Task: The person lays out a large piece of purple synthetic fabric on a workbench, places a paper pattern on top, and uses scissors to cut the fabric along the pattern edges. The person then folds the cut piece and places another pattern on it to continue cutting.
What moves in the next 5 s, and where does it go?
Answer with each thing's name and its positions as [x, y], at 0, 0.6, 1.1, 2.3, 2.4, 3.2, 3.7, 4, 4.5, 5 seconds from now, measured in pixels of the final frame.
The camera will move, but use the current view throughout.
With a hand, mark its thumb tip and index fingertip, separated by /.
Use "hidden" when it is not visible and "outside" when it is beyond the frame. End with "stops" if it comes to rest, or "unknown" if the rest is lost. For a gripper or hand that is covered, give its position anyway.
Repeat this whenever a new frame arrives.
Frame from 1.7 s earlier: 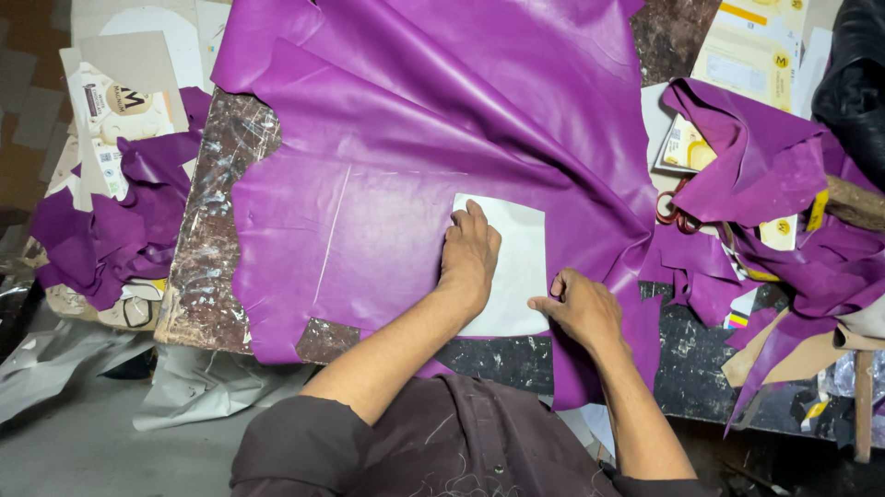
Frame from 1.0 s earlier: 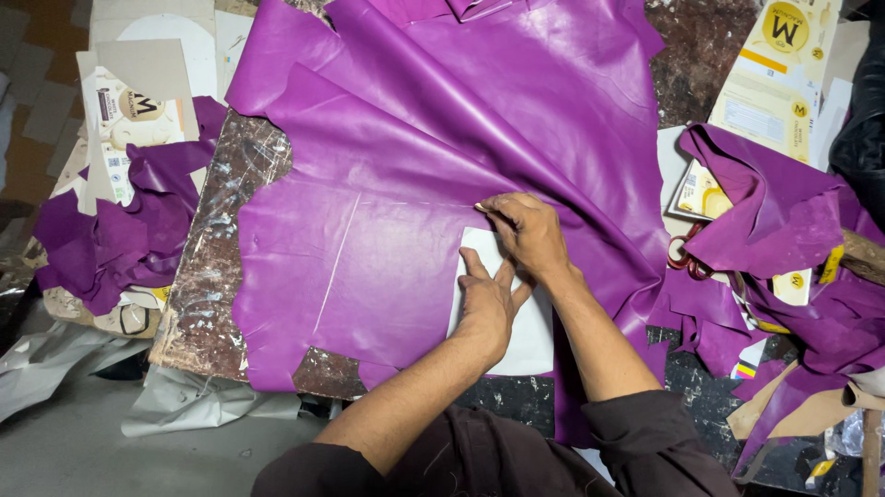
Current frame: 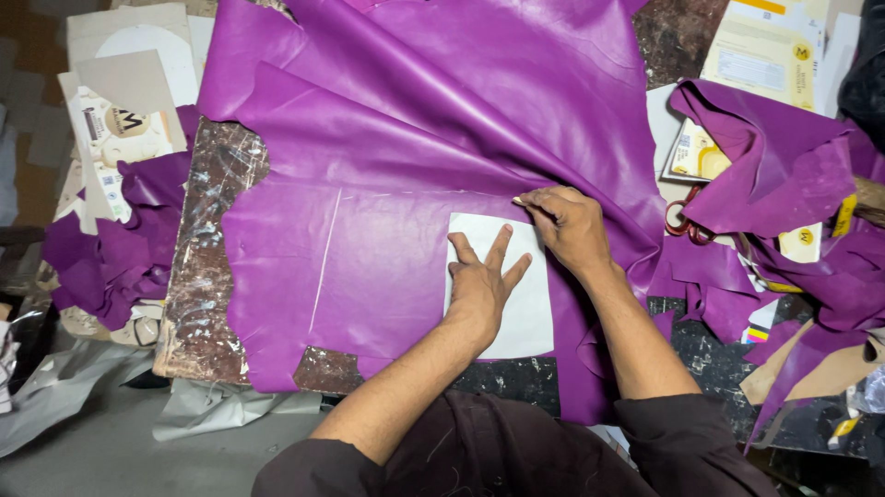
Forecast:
white paper pattern: [499, 286] [499, 287] [497, 288] [497, 287] [495, 288] [488, 286] [751, 329] [751, 339] stops
red-handled scissors: [684, 222] [684, 222] [684, 222] [684, 222] [684, 222] [684, 222] [684, 222] [684, 222] [710, 206] [609, 415]
small tailor's chalk: [517, 200] [527, 202] [558, 239] [568, 309] [569, 321] hidden hidden [847, 352] stops
left hand: [461, 304]/[526, 250] [459, 304]/[525, 252] [464, 293]/[535, 251] [464, 295]/[538, 250] [466, 296]/[538, 250] [457, 324]/[516, 255] [408, 349]/[387, 311] [446, 402]/[437, 366] [423, 424]/[417, 426] [422, 391]/[401, 399]
right hand: [521, 202]/[518, 189] [535, 202]/[532, 193] [558, 246]/[565, 226] [570, 321]/[576, 302] [570, 335]/[576, 316] [541, 329]/[553, 341] [835, 341]/[875, 331] [697, 249]/[708, 246] [714, 201]/[702, 202] [613, 452]/[625, 449]

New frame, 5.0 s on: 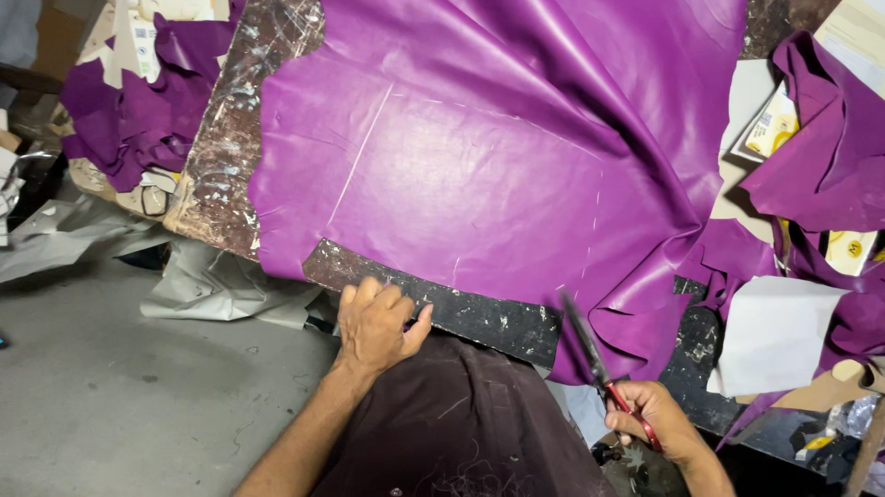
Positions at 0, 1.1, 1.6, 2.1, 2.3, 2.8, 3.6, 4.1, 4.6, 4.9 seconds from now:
large purple synthetic leather sheet: [512, 104] [521, 90] [505, 108] [502, 101] [497, 86] [512, 69] [514, 80] stops
red-handled scissors: [603, 380] [431, 345] [333, 293] [343, 266] [344, 254] [366, 193] [493, 404] [544, 389] [562, 362] [563, 356]
left hand: [429, 310]/[407, 313] [303, 263]/[297, 256] [298, 272]/[294, 263] [297, 271]/[300, 262] [297, 270]/[300, 260] [301, 270]/[300, 263] [445, 296]/[464, 279] [458, 279]/[466, 271] [465, 287]/[483, 281] [466, 286]/[483, 280]
right hand: [599, 412]/[610, 413] [442, 364]/[450, 389] [301, 318]/[303, 331] [317, 285]/[307, 307] [322, 269]/[311, 292] [347, 203]/[338, 241] [499, 424]/[460, 438] [532, 405]/[520, 421] [538, 381]/[541, 405] [534, 375]/[542, 400]

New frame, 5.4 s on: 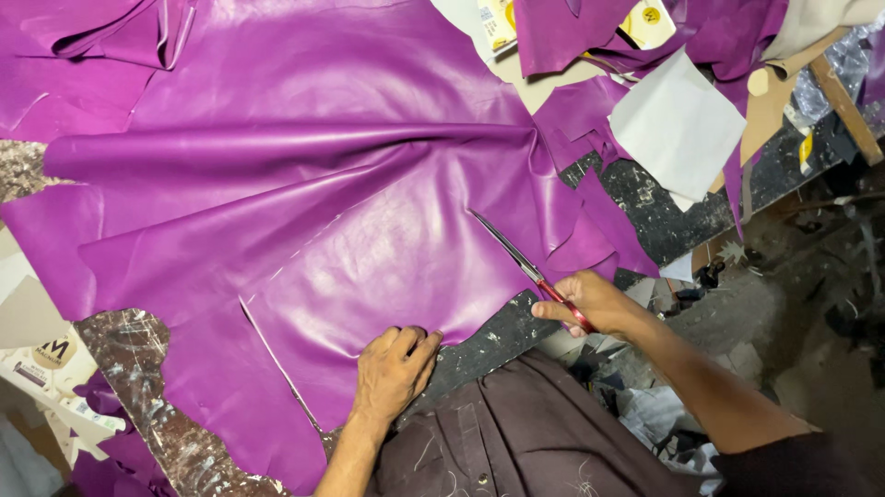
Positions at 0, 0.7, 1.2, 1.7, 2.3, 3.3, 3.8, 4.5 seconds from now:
large purple synthetic leather sheet: [304, 173] [304, 173] [304, 173] [304, 173] [304, 173] [304, 173] [304, 173] [371, 16]
red-handled scissors: [534, 275] [504, 242] [493, 189] [483, 177] [431, 195] [352, 228] [324, 247] [405, 27]
rectangular purple leather panel: hidden hidden [390, 319] [390, 319] [390, 319] [390, 319] [390, 319] [395, 299]
left hand: [434, 351]/[438, 334] [438, 358]/[441, 348] [466, 311]/[428, 279] [461, 310]/[421, 284] [462, 310]/[415, 291] [463, 314]/[412, 293] [463, 313]/[413, 292] [358, 381]/[312, 388]
right hand: [531, 309]/[561, 317] [505, 272]/[537, 278] [525, 206]/[552, 193] [517, 193]/[540, 164] [469, 209]/[489, 177] [392, 236]/[404, 198] [364, 257]/[375, 213] [388, 61]/[424, 82]

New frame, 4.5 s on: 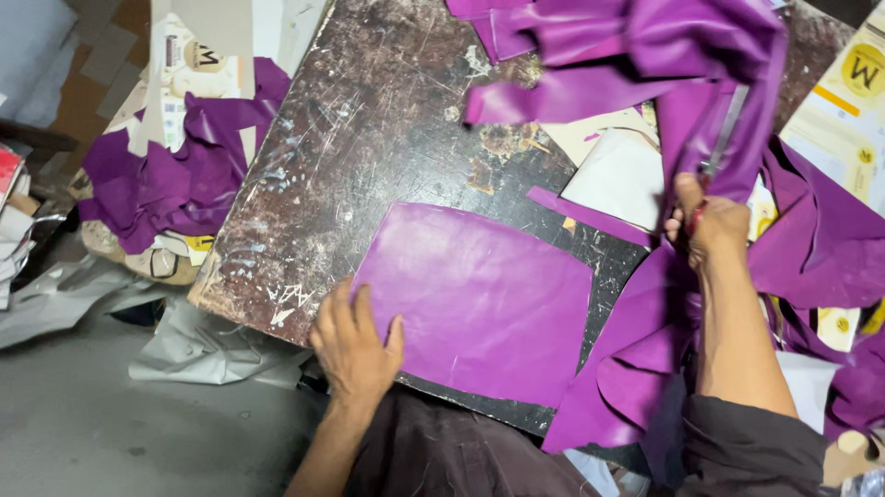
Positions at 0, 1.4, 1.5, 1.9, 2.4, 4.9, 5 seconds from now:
large purple synthetic leather sheet: [691, 138] [713, 219] stops
white paper pattern: [802, 387] [802, 387] [802, 387] [802, 387] [802, 387] [596, 348] [567, 323]
red-handled scissors: [708, 168] [702, 241] stops
rectangular purple leather panel: [477, 301] [404, 274] [400, 268] [395, 262] [390, 258] [386, 231] [386, 231]
long printed cardboard pattern: [843, 131] [843, 131] [843, 131] [843, 131] [843, 131] [843, 131] [815, 179]
folded purple leather scrap: [823, 235] [823, 235] [823, 235] [823, 235] [823, 235] [823, 235] [836, 258]
left hand: [407, 324]/[378, 291] [336, 334]/[342, 313] [333, 300]/[333, 277] [328, 243]/[320, 226] [320, 250]/[309, 240] [555, 338]/[550, 291] [518, 282]/[507, 238]
right hand: [673, 173]/[673, 207] [492, 314]/[485, 304] [490, 286]/[484, 278] [471, 247]/[480, 247] [468, 239]/[483, 242] [735, 392]/[754, 384] outside

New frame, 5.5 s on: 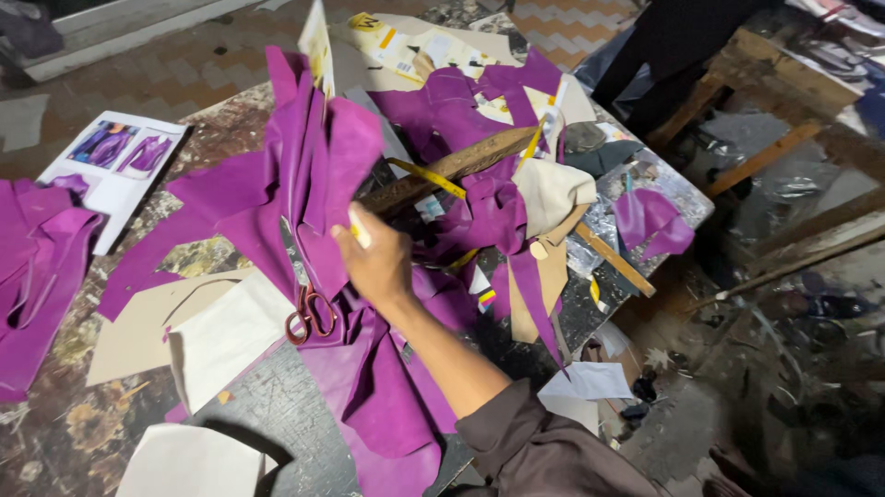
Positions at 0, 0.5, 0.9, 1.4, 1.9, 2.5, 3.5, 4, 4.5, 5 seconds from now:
white paper pattern: [208, 494] [169, 494] outside outside outside outside outside outside outside outside
long printed cardboard pattern: [332, 124] [280, 143] [398, 139] [382, 152] hidden hidden hidden hidden hidden hidden
folded purple leather scrap: [346, 159] [271, 181] [449, 197] [422, 211] hidden hidden hidden hidden hidden hidden
right hand: [332, 226]/[352, 198] [323, 232]/[332, 211] [513, 180]/[532, 160] outside/[248, 453] [273, 475]/[265, 468] outside/[187, 470] outside/[167, 475] outside outside outside

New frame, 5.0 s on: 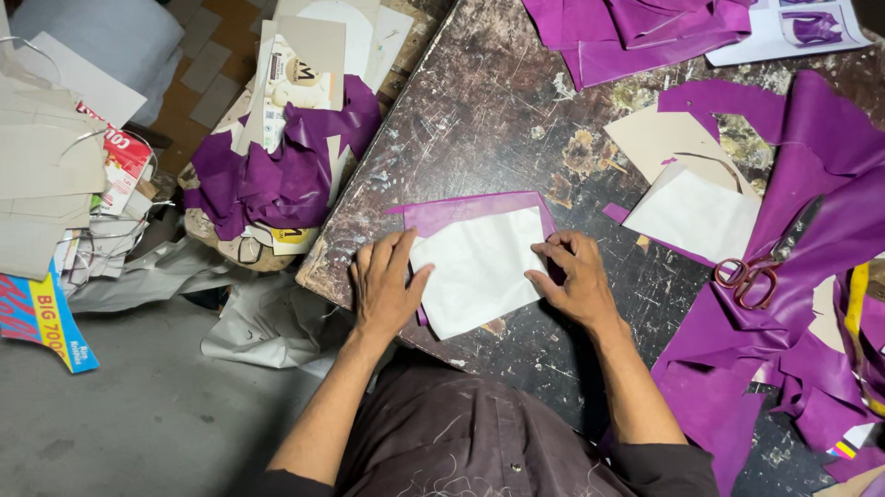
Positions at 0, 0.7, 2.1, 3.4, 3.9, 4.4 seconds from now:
white paper pattern: [478, 271] [476, 266] [494, 261] [484, 263] [478, 264] [480, 270]
left hand: [438, 269]/[417, 222] [423, 243]/[417, 237] [426, 306]/[443, 300] [437, 322]/[446, 270] [429, 324]/[437, 273] [431, 329]/[438, 281]
right hand: [527, 272]/[534, 243] [520, 282]/[531, 247] [537, 270]/[558, 242] [535, 263]/[552, 238] [531, 268]/[546, 245] [532, 274]/[546, 249]

